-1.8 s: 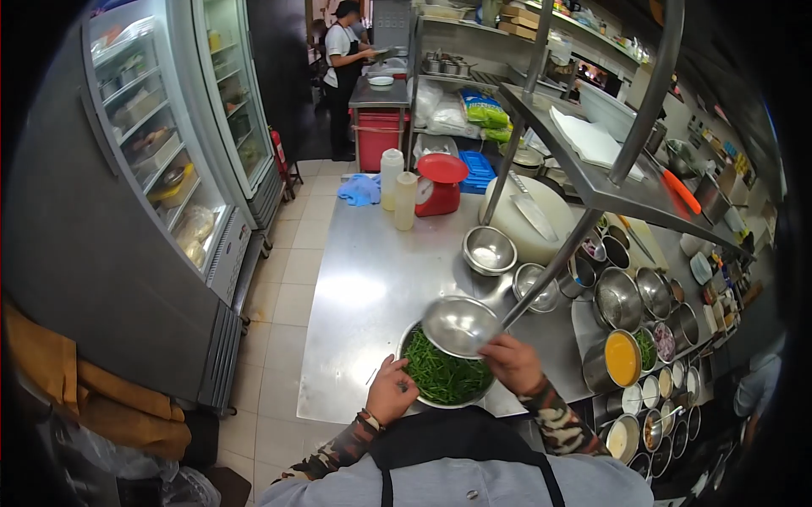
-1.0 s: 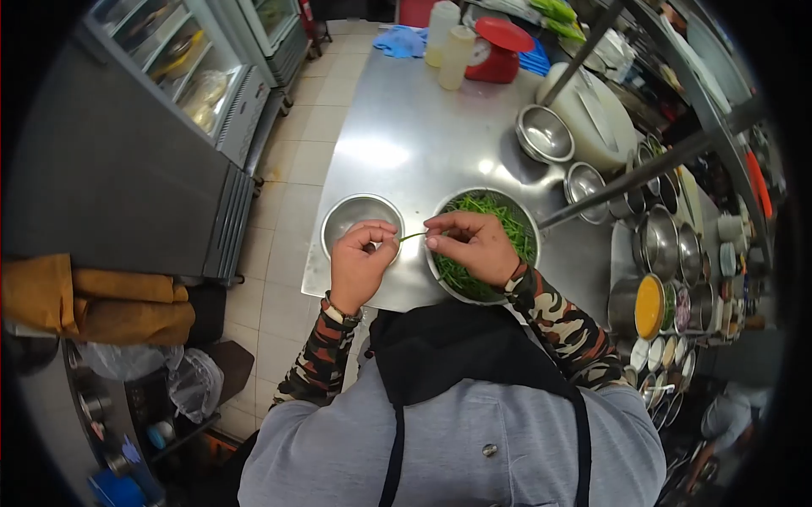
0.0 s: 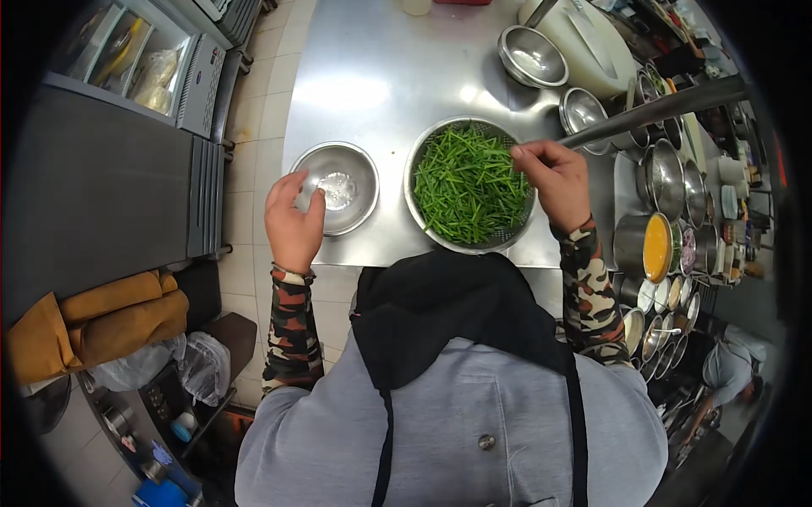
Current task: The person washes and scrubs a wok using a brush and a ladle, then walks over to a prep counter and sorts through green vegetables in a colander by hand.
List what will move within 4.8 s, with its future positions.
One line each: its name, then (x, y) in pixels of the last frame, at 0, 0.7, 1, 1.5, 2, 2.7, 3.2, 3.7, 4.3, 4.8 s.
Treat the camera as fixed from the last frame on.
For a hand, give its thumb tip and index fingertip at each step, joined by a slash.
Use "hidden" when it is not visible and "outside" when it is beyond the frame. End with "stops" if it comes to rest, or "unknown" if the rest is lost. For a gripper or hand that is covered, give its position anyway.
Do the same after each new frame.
single short green stem: hidden hidden hidden (457, 210) (452, 208) (510, 168) hidden hidden hidden hidden
left hand: (316, 191)/(307, 180) (348, 204)/(344, 192) (372, 209)/(369, 196) (426, 208)/(427, 197) (446, 212)/(445, 204) (338, 199)/(336, 181) (324, 192)/(318, 174) (338, 193)/(333, 178) (448, 180)/(439, 171) (437, 174)/(436, 168)
right hand: (515, 154)/(511, 158) (489, 196)/(489, 192) (463, 215)/(466, 214) (460, 214)/(461, 214) (460, 216)/(462, 215) (516, 174)/(516, 174) (472, 169)/(469, 163) (457, 158)/(456, 153) (459, 161)/(461, 159) (468, 163)/(471, 160)

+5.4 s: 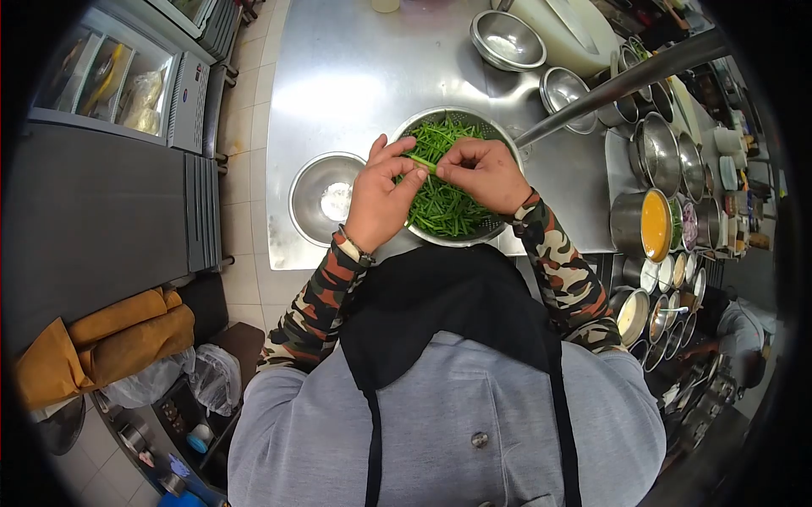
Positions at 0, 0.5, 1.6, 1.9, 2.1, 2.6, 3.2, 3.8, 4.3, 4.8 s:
left hand: (420, 177)/(424, 174) (424, 184)/(426, 183) (341, 211)/(339, 194) (347, 209)/(343, 192) (348, 208)/(343, 191) (351, 208)/(346, 192) (358, 208)/(355, 193) (356, 213)/(351, 197) (356, 210)/(353, 197) (367, 208)/(365, 195)
right hand: (441, 174)/(443, 174) (443, 172)/(441, 163) (438, 209)/(434, 163) (451, 195)/(444, 162) (461, 186)/(455, 155) (488, 160)/(486, 137) (466, 220)/(462, 175) (475, 185)/(472, 153) (496, 167)/(495, 141) (446, 196)/(420, 145)

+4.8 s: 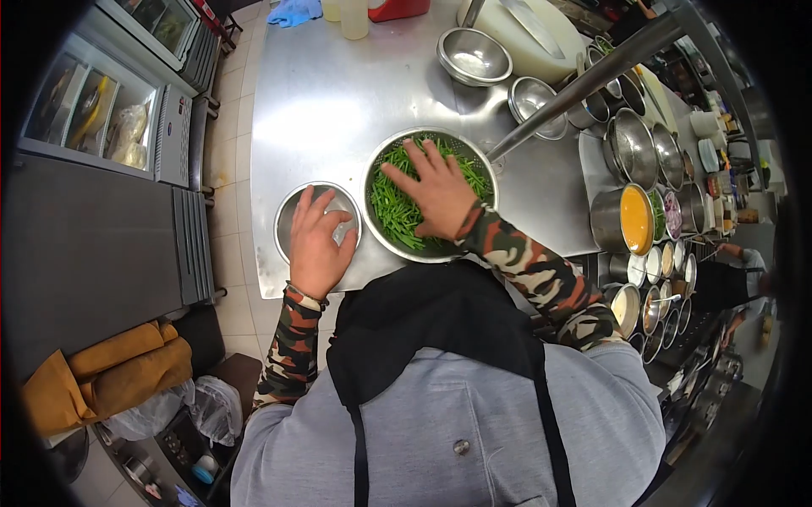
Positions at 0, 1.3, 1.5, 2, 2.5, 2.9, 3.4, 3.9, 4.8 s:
right hand: (422, 215)/(393, 168) (465, 194)/(456, 158) (463, 199)/(450, 181) (465, 194)/(460, 179) (457, 195)/(458, 167) (448, 199)/(446, 174) (435, 213)/(437, 155) (453, 193)/(450, 155) (443, 184)/(440, 158)

